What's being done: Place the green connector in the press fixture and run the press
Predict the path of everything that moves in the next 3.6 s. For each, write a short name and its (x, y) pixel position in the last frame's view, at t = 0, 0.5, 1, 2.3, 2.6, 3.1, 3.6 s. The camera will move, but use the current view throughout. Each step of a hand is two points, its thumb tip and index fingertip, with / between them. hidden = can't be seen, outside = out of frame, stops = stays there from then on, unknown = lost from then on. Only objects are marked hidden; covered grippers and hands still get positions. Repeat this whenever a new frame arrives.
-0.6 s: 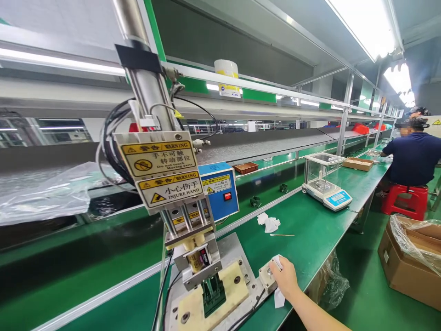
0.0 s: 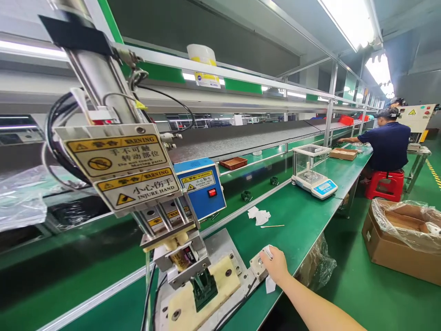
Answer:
white wiping cloth: (267, 252) (274, 254) stops
right hand: (262, 249)/(266, 255) (266, 257)/(275, 262) (271, 254)/(274, 253) stops

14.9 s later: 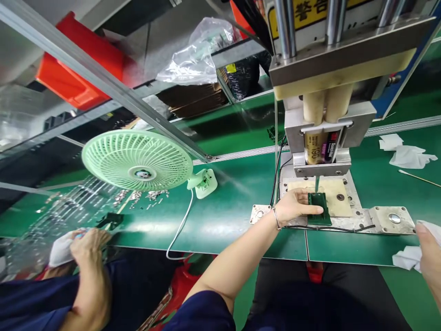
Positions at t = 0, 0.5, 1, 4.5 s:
green connector block: (318, 207) (316, 195) stops
white wiping cloth: hidden (416, 212) (404, 211) (410, 210)
left hand: (324, 213)/(316, 195) (312, 208)/(300, 178) (264, 206)/(261, 197) (264, 206)/(263, 199)

